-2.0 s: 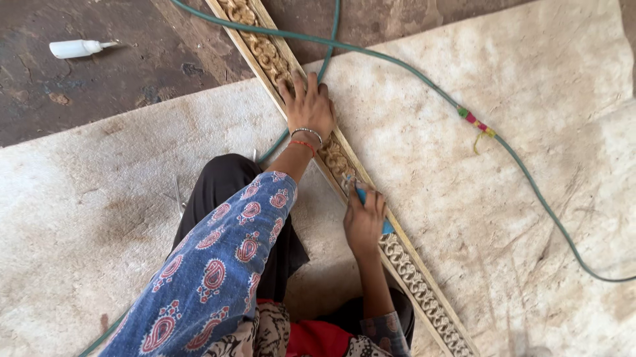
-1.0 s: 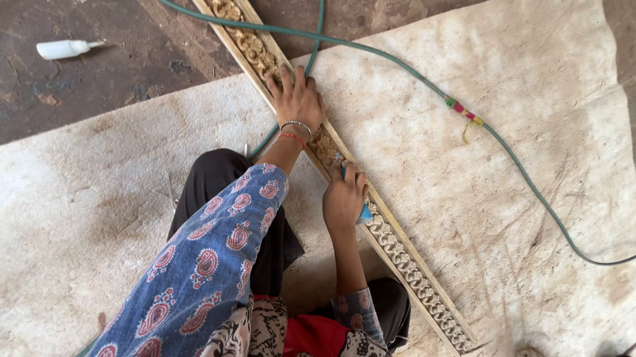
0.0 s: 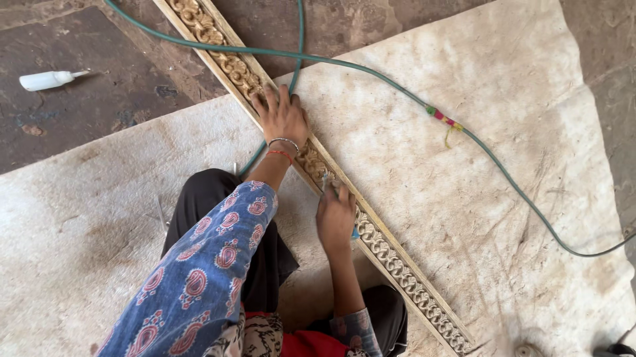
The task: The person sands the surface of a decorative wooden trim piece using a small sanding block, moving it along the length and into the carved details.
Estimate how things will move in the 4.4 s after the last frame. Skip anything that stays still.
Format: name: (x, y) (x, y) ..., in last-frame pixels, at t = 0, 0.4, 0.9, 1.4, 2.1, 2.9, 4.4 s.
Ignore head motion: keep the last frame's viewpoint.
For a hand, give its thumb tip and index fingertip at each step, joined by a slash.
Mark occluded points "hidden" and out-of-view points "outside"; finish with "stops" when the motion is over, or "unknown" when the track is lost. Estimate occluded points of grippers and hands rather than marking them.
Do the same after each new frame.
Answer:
blue folded sandpaper: (347, 215) (339, 206) (361, 187) (373, 172) (368, 184) (374, 175) (338, 176)
right hand: (326, 195)/(328, 181) (338, 175)/(337, 171) (328, 168)/(329, 170) (327, 159)/(332, 154) (326, 170)/(330, 169) (330, 170)/(331, 169) (328, 171)/(329, 174)

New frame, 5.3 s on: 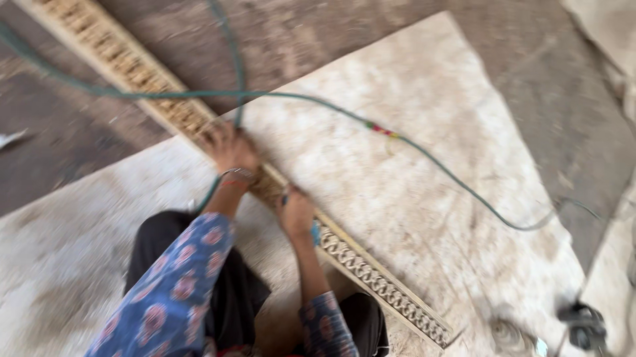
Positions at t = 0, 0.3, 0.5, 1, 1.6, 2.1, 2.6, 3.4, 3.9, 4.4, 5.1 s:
blue folded sandpaper: (310, 226) (322, 256) (313, 288) (336, 289) (347, 292) (354, 281) (353, 239) (370, 243) (373, 248) (368, 253) (361, 255)
long carved wooden trim: (248, 169) (247, 162) (253, 158) (291, 173) (293, 172) (280, 172) (260, 173) (257, 166) (259, 163) (258, 168) (260, 170)
left hand: (248, 141)/(238, 135) (252, 132)/(241, 125) (256, 129)/(242, 124) (277, 201)/(302, 156) (307, 206)/(329, 188) (325, 228)/(336, 202) (325, 197)/(316, 194) (322, 192)/(315, 189) stops
right hand: (281, 195)/(288, 191) (294, 218)/(299, 221) (316, 246)/(322, 256) (355, 253)/(350, 260) (376, 261)/(370, 267) (386, 264)/(382, 262) (349, 231)/(349, 230) (334, 227)/(335, 225) (335, 229)/(337, 226) (336, 228)/(338, 227) (339, 226)/(340, 227)

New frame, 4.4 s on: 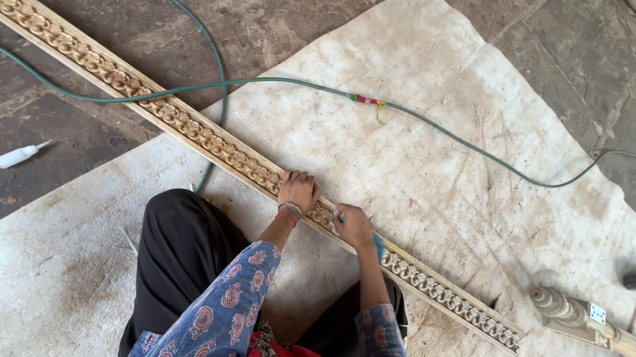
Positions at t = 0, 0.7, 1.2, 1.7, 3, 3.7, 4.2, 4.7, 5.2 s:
blue folded sandpaper: (372, 240) (366, 244) (362, 244) (364, 248) (356, 252) (310, 215) (318, 215) (316, 215) (305, 217)
long carved wooden trim: (254, 171) (256, 173) (257, 174) (257, 176) (259, 177) (281, 185) (288, 186) stops
left hand: (316, 186)/(310, 186) (316, 186)/(310, 186) (318, 188)/(311, 187) (318, 191)/(311, 190) (320, 190)/(316, 190) (344, 221)/(344, 220) (353, 220)/(350, 222) (353, 225)/(348, 225) (345, 225)/(341, 224)
right hand: (335, 218)/(337, 218) (340, 217)/(341, 218) (337, 216)/(340, 217) (337, 220)/(341, 218) (354, 218)/(353, 220) (389, 228)/(388, 228) stops

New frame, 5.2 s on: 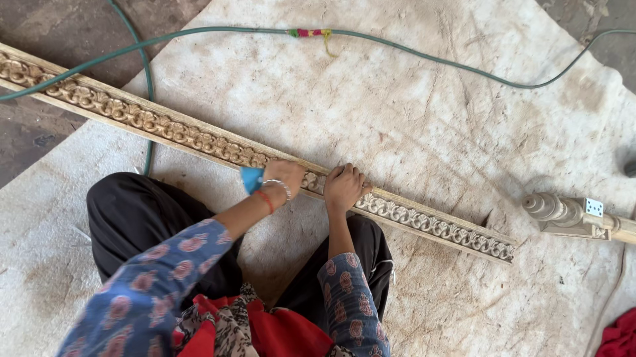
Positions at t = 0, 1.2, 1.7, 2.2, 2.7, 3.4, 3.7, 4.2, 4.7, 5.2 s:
blue folded sandpaper: (254, 178) (256, 182) (245, 189) (248, 185) (252, 182) (252, 183) (247, 185) (251, 184) (256, 180) (291, 188)
long carved wooden trim: (229, 150) (230, 153) (229, 155) (228, 153) (231, 158) (227, 155) (222, 149) (227, 153) (242, 158) (216, 142)
left hand: (299, 179)/(295, 179) (297, 173)/(296, 172) (288, 175)/(287, 174) (289, 174)/(287, 172) (294, 169)/(292, 168) (293, 161)/(291, 160) (292, 162)/(289, 160) (291, 166)/(292, 159) (299, 164)/(301, 155) (310, 156)/(305, 154)
right hand: (342, 168)/(343, 174) (341, 168)/(341, 173) (340, 168)/(339, 173) (338, 167)/(338, 173) (341, 167)/(341, 172) (341, 165)/(341, 171) (341, 164)/(340, 170) (337, 164)/(337, 169) (339, 165)/(340, 169) (326, 163)/(330, 157)

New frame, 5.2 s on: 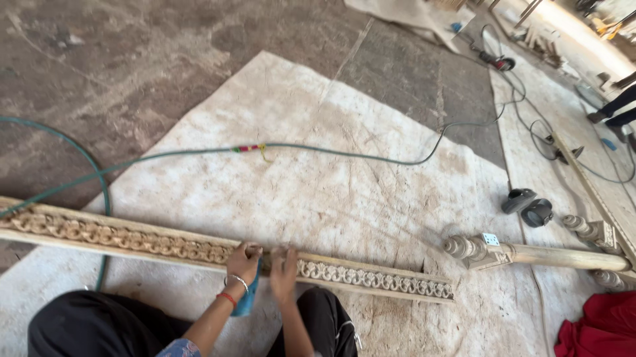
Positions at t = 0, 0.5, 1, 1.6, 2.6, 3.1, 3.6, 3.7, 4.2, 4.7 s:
blue folded sandpaper: (248, 288) (265, 293) (274, 282) (278, 280) (261, 271) (258, 270) (256, 268) (255, 268) (269, 277) (300, 290)
long carved wooden trim: (179, 248) (283, 241) (283, 241) (283, 241) (283, 241) (283, 241) (283, 241) (283, 241) (283, 241) (161, 243)
left hand: (261, 252)/(257, 252) (270, 250)/(269, 257) (276, 257)/(279, 259) (283, 260)/(282, 265) (275, 263)/(268, 264) (271, 268)/(265, 266) (271, 270)/(266, 266) (270, 269)/(266, 265) (277, 267)/(268, 266) (221, 245)/(219, 246)
right hand: (277, 254)/(280, 248) (261, 278)/(270, 260) (271, 277)/(280, 263) (266, 278)/(276, 265) (271, 277)/(277, 268) (267, 277)/(271, 269) (268, 279)/(269, 273) (270, 279)/(271, 273) (268, 272)/(268, 267) (266, 271)/(275, 266)

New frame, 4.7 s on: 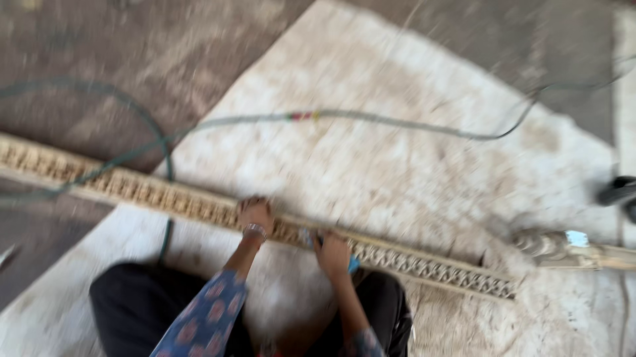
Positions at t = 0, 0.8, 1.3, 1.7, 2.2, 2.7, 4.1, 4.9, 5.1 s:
blue folded sandpaper: (346, 258) (339, 250) (334, 257) (335, 260) (339, 255) (337, 258) (341, 233) (334, 240) (345, 246)
long carved wooden trim: (214, 212) (215, 227) (217, 223) (219, 223) (220, 224) (221, 226) (231, 230) stops
left hand: (269, 203)/(267, 203) (274, 220)/(270, 220) (273, 216)/(268, 215) (275, 215)/(270, 215) stops
right hand: (313, 235)/(321, 230) (305, 244)/(316, 243) (305, 242)/(313, 245) (306, 245)/(313, 248) (308, 240)/(316, 246) (305, 245)/(311, 246) (303, 246)/(311, 243) (303, 246)/(314, 246) (312, 248)/(320, 250)

